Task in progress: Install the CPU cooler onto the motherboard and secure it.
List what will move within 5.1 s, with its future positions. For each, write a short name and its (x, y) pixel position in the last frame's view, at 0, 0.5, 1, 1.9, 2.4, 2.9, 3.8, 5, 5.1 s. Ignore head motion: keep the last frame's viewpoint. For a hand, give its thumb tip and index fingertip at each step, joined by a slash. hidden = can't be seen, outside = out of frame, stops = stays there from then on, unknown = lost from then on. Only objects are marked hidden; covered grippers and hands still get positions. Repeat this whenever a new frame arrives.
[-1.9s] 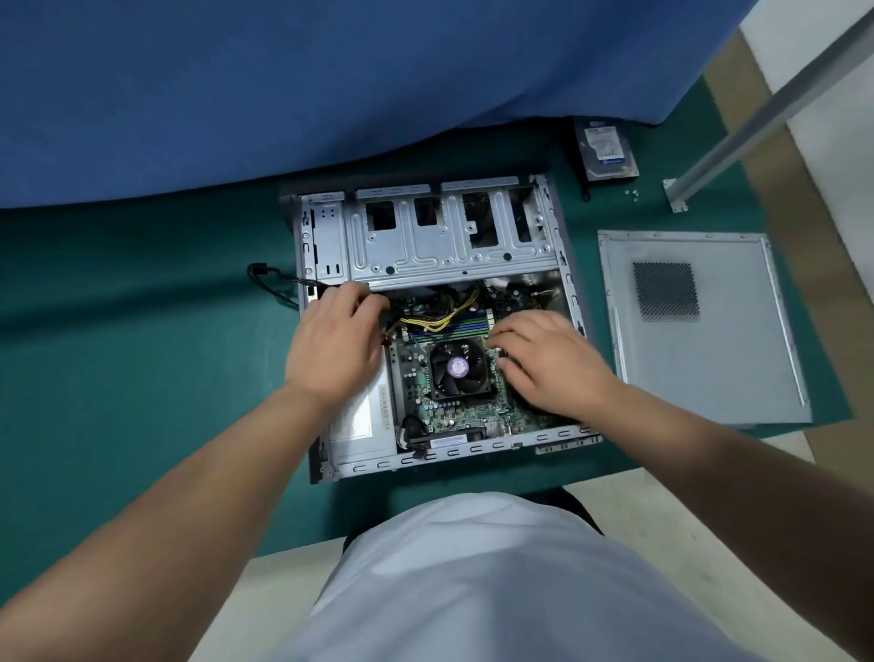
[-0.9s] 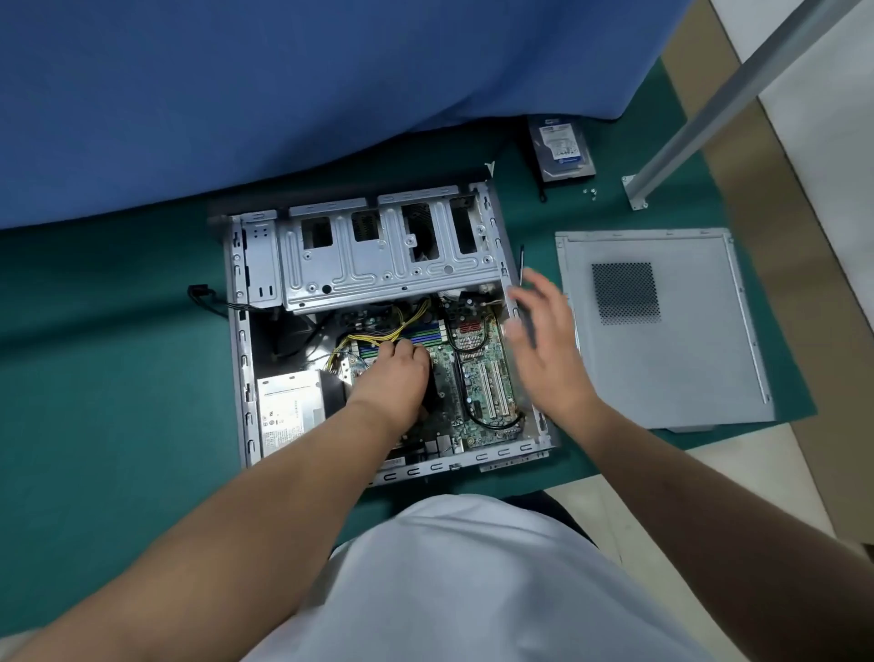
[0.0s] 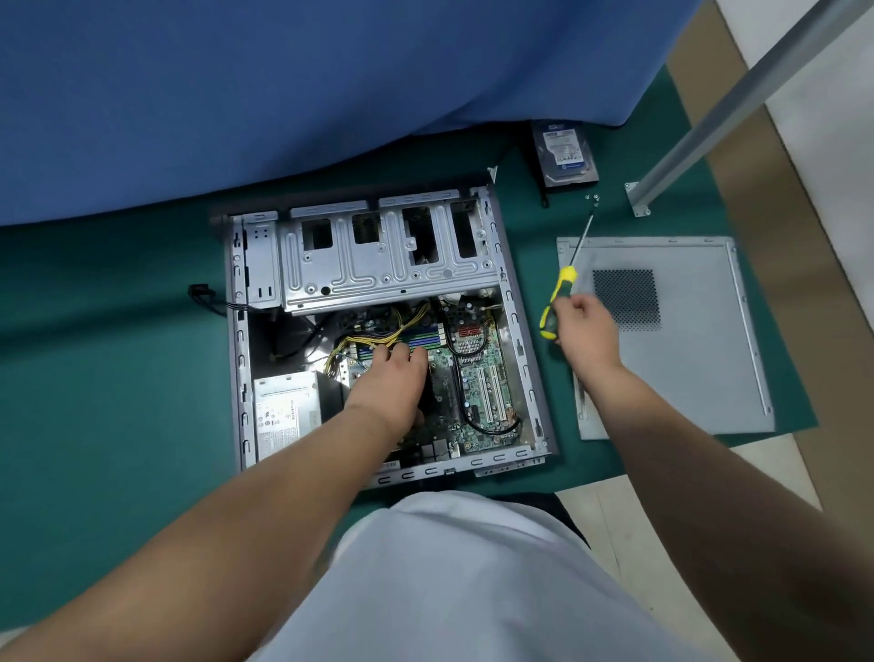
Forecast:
green and yellow screwdriver: (567, 277) (475, 355) (502, 339) (469, 337) (439, 344) (436, 343) (429, 349) (432, 342) (433, 343)
left hand: (411, 414)/(413, 357) (409, 373)/(401, 340) (394, 408)/(414, 380) (385, 402)/(414, 371) (383, 398)/(413, 368) (386, 399)/(410, 367) (386, 398)/(411, 364) (397, 402)/(413, 364) (398, 402)/(414, 366)
right hand: (561, 302)/(555, 313) (508, 360)/(492, 348) (517, 326)/(533, 301) (479, 331)/(484, 304) (448, 338)/(441, 328) (456, 330)/(427, 314) (412, 322)/(440, 313) (437, 338)/(428, 312) (446, 338)/(420, 319)

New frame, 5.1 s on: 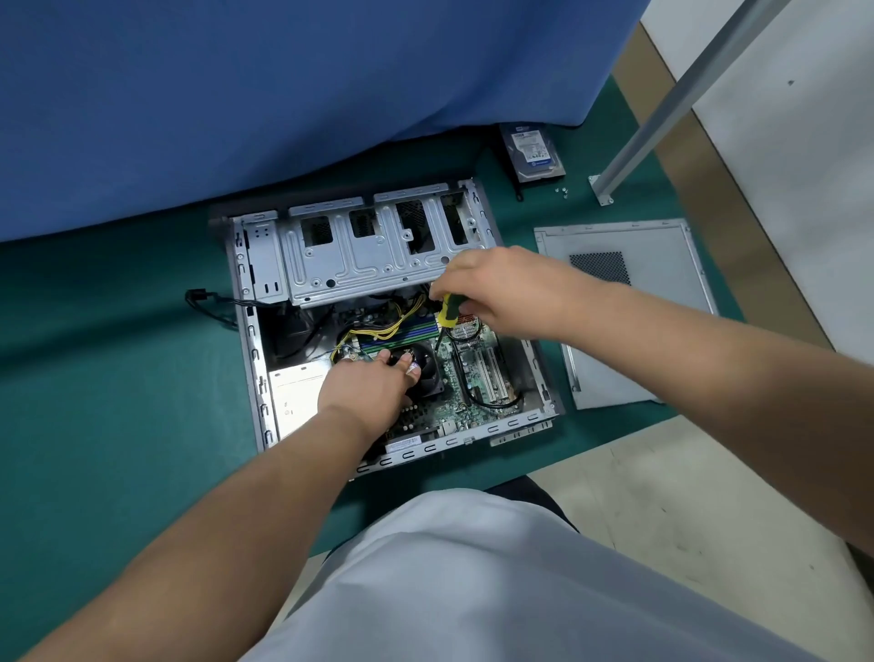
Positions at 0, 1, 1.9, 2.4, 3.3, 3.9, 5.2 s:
green and yellow screwdriver: (447, 317) (449, 320) (448, 325) (472, 351) (469, 351) (482, 351) (466, 357)
right hand: (459, 310)/(432, 296) (454, 308)/(445, 290) (447, 312)/(449, 283) (476, 337)/(477, 323) (446, 358)/(450, 326) (457, 370)/(440, 343) (458, 336)/(485, 327)

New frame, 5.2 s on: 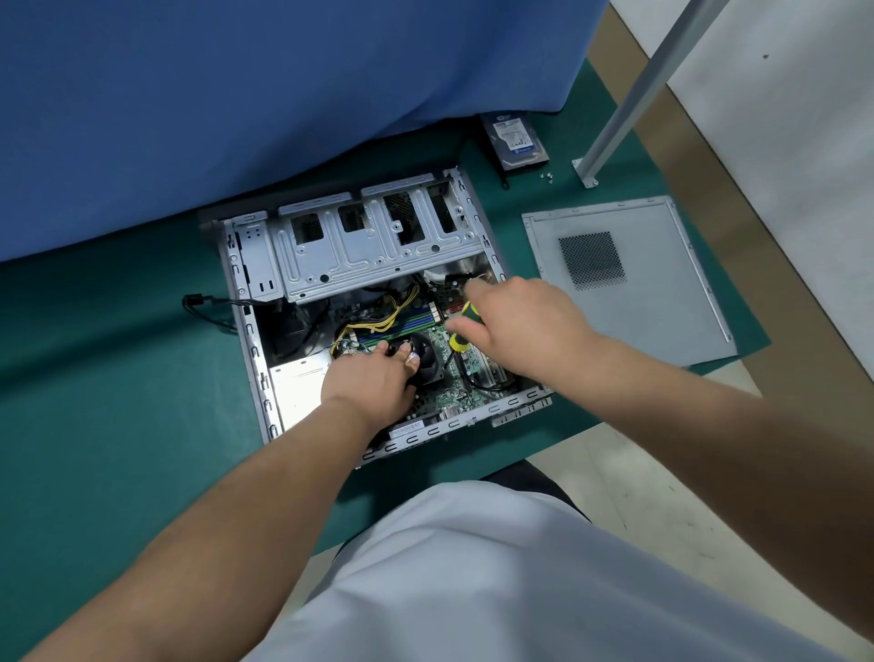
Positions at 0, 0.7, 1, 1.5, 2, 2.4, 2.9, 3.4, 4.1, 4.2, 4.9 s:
green and yellow screwdriver: (462, 338) (460, 331) (461, 336) (454, 340) (455, 340) (460, 335) (436, 300) (385, 324) (384, 324) (381, 324) (370, 333)
left hand: (409, 379)/(413, 347) (409, 379)/(413, 346) (405, 378)/(412, 344) (404, 380)/(410, 347) (405, 379)/(410, 346) (406, 378)/(412, 345) (473, 394)/(434, 366) (488, 418)/(431, 368) (487, 418)/(430, 370) (488, 418)/(429, 370) (485, 428)/(430, 370)
right hand: (452, 318)/(478, 308) (439, 326)/(471, 309) (453, 313)/(475, 305) (447, 324)/(470, 316) (444, 335)/(463, 317) (450, 327)/(471, 305) (433, 286)/(445, 263) (382, 314)/(389, 288) (380, 316)/(384, 289) (376, 318)/(378, 292) (356, 314)/(388, 301)

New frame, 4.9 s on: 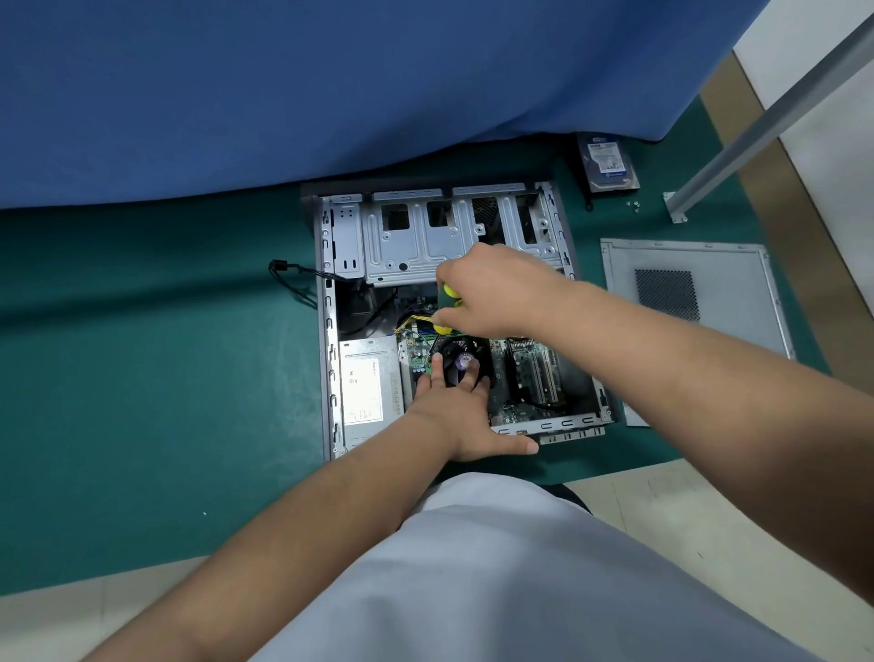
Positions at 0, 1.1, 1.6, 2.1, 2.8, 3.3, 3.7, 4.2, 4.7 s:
right hand: (433, 306)/(465, 300) (439, 302)/(440, 295) (438, 301)/(439, 295) (441, 306)/(430, 292) (414, 293)/(456, 288) (418, 295)/(466, 300) (436, 299)/(430, 288) (449, 314)/(432, 303) (441, 314)/(446, 287)

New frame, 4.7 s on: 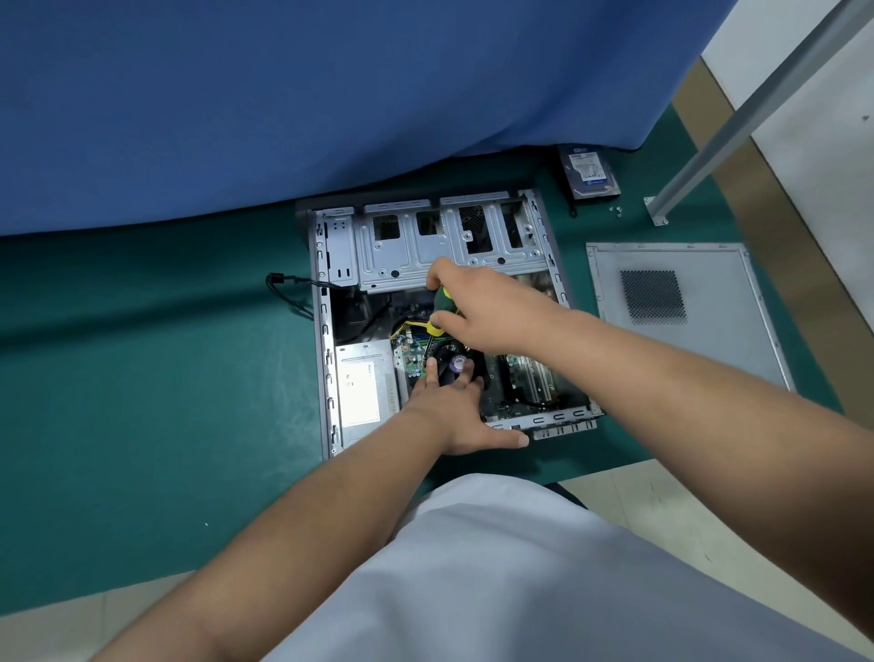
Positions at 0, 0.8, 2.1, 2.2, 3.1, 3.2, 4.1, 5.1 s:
green and yellow screwdriver: (437, 324) (458, 351) (425, 362) (428, 362) (430, 371) (431, 362) (430, 371) (433, 371)
left hand: (525, 438)/(480, 378) (382, 358)/(374, 337) (380, 357)/(372, 335) (381, 358)/(374, 333) (386, 409)/(382, 361) stops
right hand: (431, 314)/(435, 289) (462, 337)/(464, 323) (427, 365)/(404, 339) (438, 359)/(409, 340) (415, 364)/(433, 331) (438, 359)/(417, 337) (410, 361)/(425, 330) (419, 368)/(426, 328)

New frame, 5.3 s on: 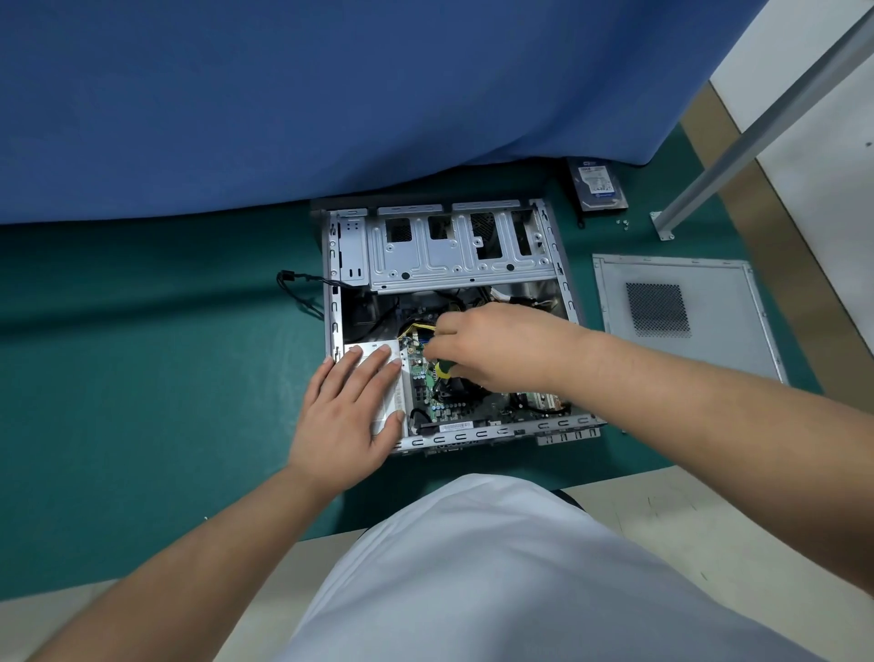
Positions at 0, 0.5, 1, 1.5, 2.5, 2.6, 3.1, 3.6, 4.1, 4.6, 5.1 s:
green and yellow screwdriver: (441, 370) (434, 368) (437, 362) (454, 347) (614, 262) (612, 282) (585, 337) (587, 317) hidden hidden hidden
cooler fan cable with connector: hidden hidden hidden hidden hidden hidden hidden hidden (405, 331) (398, 332) (417, 304)
left hand: (393, 407)/(390, 362) (394, 406)/(389, 362) (393, 407)/(390, 363) (395, 403)/(394, 364) (497, 257)/(496, 235) (473, 268)/(474, 241) (462, 274)/(464, 241) (387, 290)/(394, 259) (367, 285)/(376, 263) (366, 284)/(377, 265) (387, 291)/(395, 283)
right hand: (440, 368)/(437, 346) (427, 360)/(432, 335) (424, 360)/(427, 334) (438, 333)/(454, 312) (604, 276)/(605, 282) (600, 302)/(607, 307) (587, 354)/(595, 351) (622, 299)/(625, 297) (412, 331)/(402, 324) (400, 327)/(403, 333) (425, 308)/(423, 310)

